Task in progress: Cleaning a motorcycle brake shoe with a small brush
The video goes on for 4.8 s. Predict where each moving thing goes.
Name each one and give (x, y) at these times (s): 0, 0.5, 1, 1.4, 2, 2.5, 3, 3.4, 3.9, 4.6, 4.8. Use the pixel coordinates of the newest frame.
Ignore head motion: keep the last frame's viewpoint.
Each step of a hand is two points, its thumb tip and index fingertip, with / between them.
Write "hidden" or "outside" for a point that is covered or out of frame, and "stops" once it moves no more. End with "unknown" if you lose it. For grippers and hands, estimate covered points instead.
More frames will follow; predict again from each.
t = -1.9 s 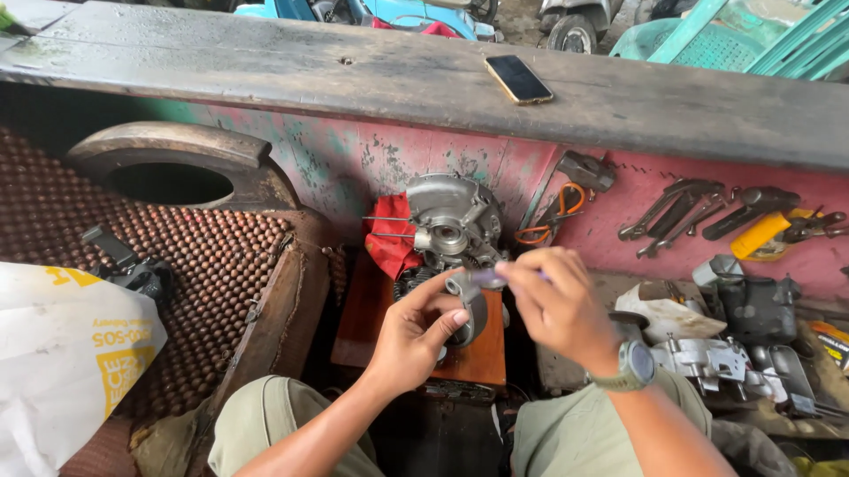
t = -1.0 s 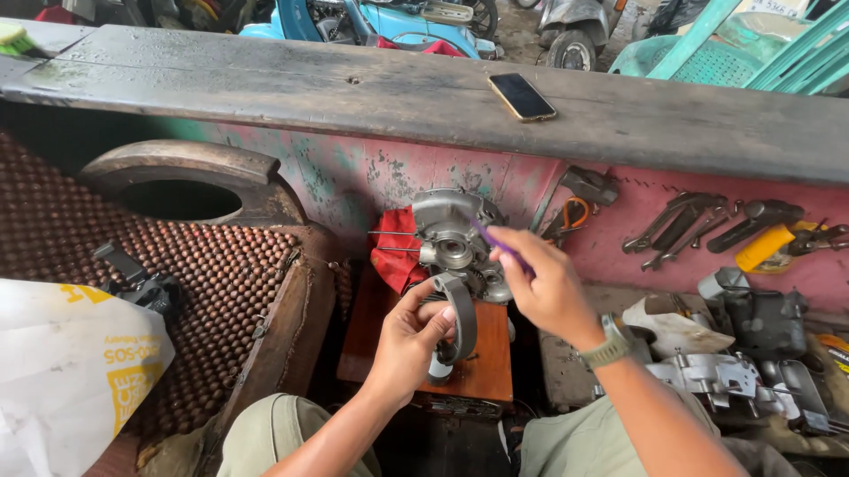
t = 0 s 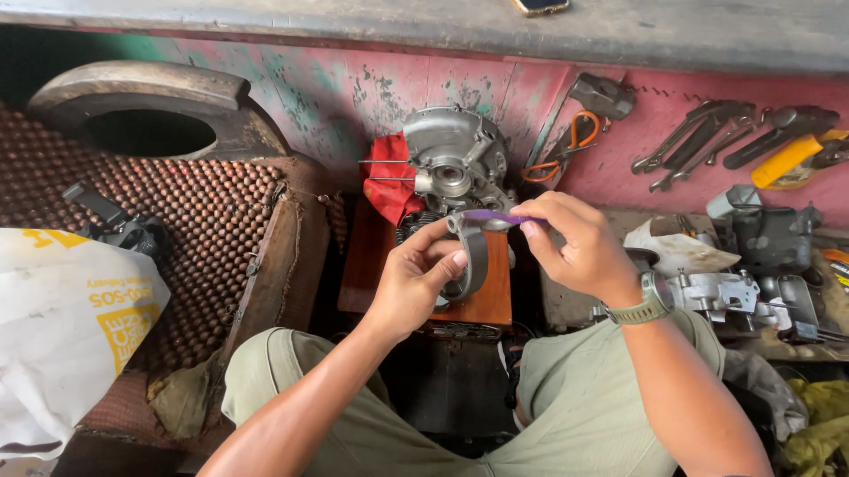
small purple-handled brush: (512, 217) (517, 220) (515, 226) (521, 223) (515, 227) (517, 230) (510, 237) (524, 225) stops
right hand: (524, 221)/(513, 212) (529, 220)/(517, 213) (524, 230)/(511, 220) (530, 225)/(519, 218) (525, 227)/(510, 220) (530, 229)/(514, 223) (526, 238)/(513, 234) (536, 225)/(521, 219) (526, 227)/(511, 222) (529, 233)/(510, 230) (533, 229)/(514, 224)

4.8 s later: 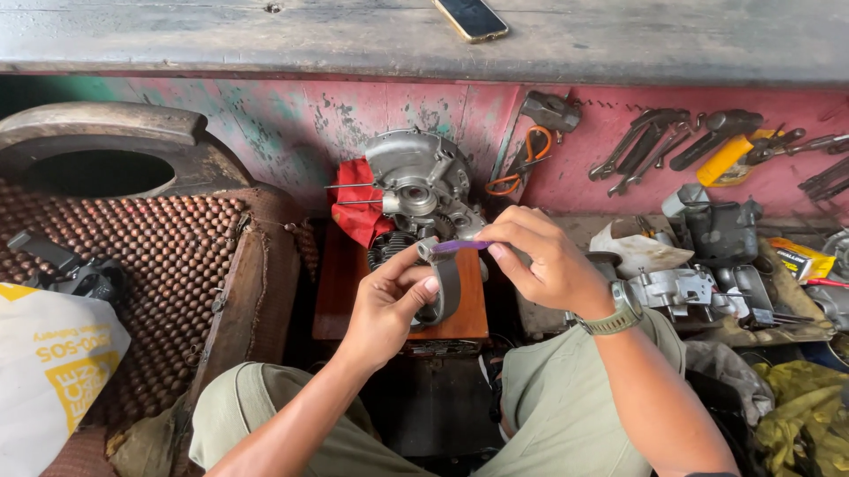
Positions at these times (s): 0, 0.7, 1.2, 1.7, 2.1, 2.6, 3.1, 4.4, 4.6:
gray curved brake shoe: (446, 280) (446, 275) (444, 273) (436, 267) (433, 265) (440, 273) (438, 280) (468, 309) (472, 304)
small purple-handled brush: (479, 245) (482, 244) (478, 237) (504, 250) (466, 278) (492, 274) (513, 282) (472, 298) (462, 277)
left hand: (439, 281)/(433, 242) (437, 278)/(431, 238) (435, 277)/(427, 236) (424, 270)/(416, 234) (423, 270)/(414, 235) (429, 275)/(420, 240) (426, 280)/(424, 245) (460, 321)/(465, 289) (462, 317)/(464, 287)
right hand: (487, 243)/(470, 240) (488, 249)/(474, 239) (486, 241)/(474, 233) (484, 236)/(476, 204) (460, 265)/(445, 246) (470, 268)/(465, 244) (485, 281)/(490, 262) (478, 308)/(462, 317) (468, 303)/(453, 312)

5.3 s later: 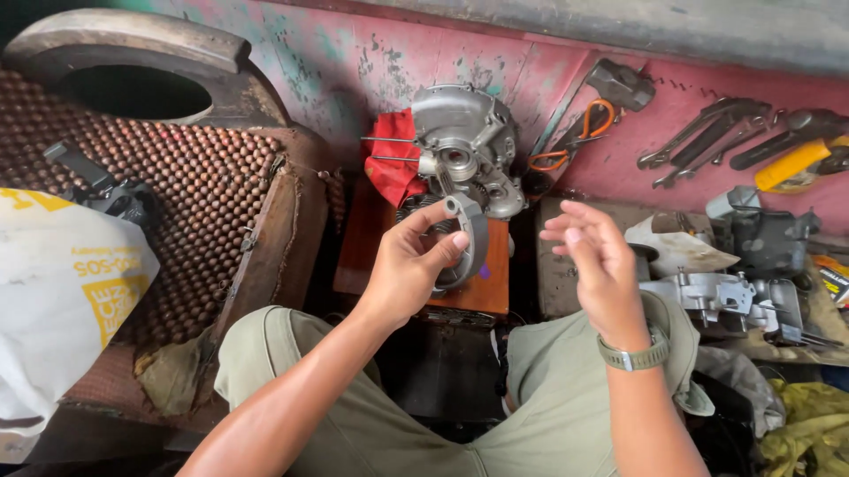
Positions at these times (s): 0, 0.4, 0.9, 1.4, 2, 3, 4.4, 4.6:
gray curved brake shoe: (474, 238) (482, 247) (493, 257) (492, 266) (491, 278) (661, 443) (532, 365) (536, 354)
small purple-handled brush: (462, 225) (481, 229) (529, 228) (536, 251) (542, 267) (746, 442) (562, 346) (546, 330)
left hand: (464, 237)/(460, 211) (472, 247)/(472, 219) (493, 259)/(496, 223) (488, 265)/(493, 231) (480, 282)/(487, 245) (655, 435)/(660, 401) (532, 367)/(536, 332) (533, 356)/(536, 325)
right hand: (571, 234)/(563, 206) (502, 242)/(496, 202) (537, 244)/(528, 232) (542, 254)/(533, 240) (553, 270)/(544, 256) (772, 455)/(751, 434) (571, 364)/(563, 358) (559, 354)/(546, 346)

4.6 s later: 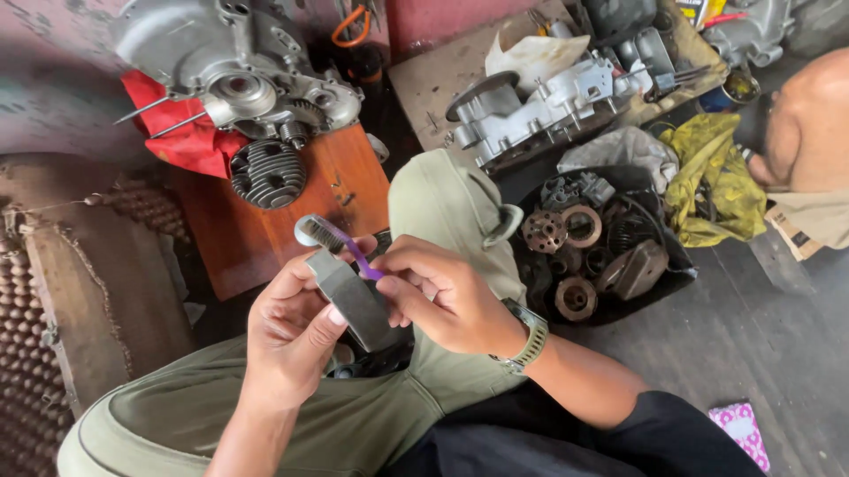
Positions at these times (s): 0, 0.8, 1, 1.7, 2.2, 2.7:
gray curved brake shoe: (356, 303) (322, 256) (335, 256) (345, 254) (339, 271) (297, 249)
small purple-handled brush: (362, 265) (351, 197) (352, 228) (345, 219) (339, 251) (295, 247)
left hand: (345, 314)/(347, 267) (306, 262)/(300, 231) (326, 260)/(315, 224) (337, 257)/(327, 232) (339, 276)/(328, 241) (287, 252)/(276, 237)
right hand: (385, 284)/(373, 281) (371, 196)/(355, 183) (368, 225)/(354, 215) (363, 216)/(348, 214) (354, 259)/(353, 273) (431, 115)/(423, 102)

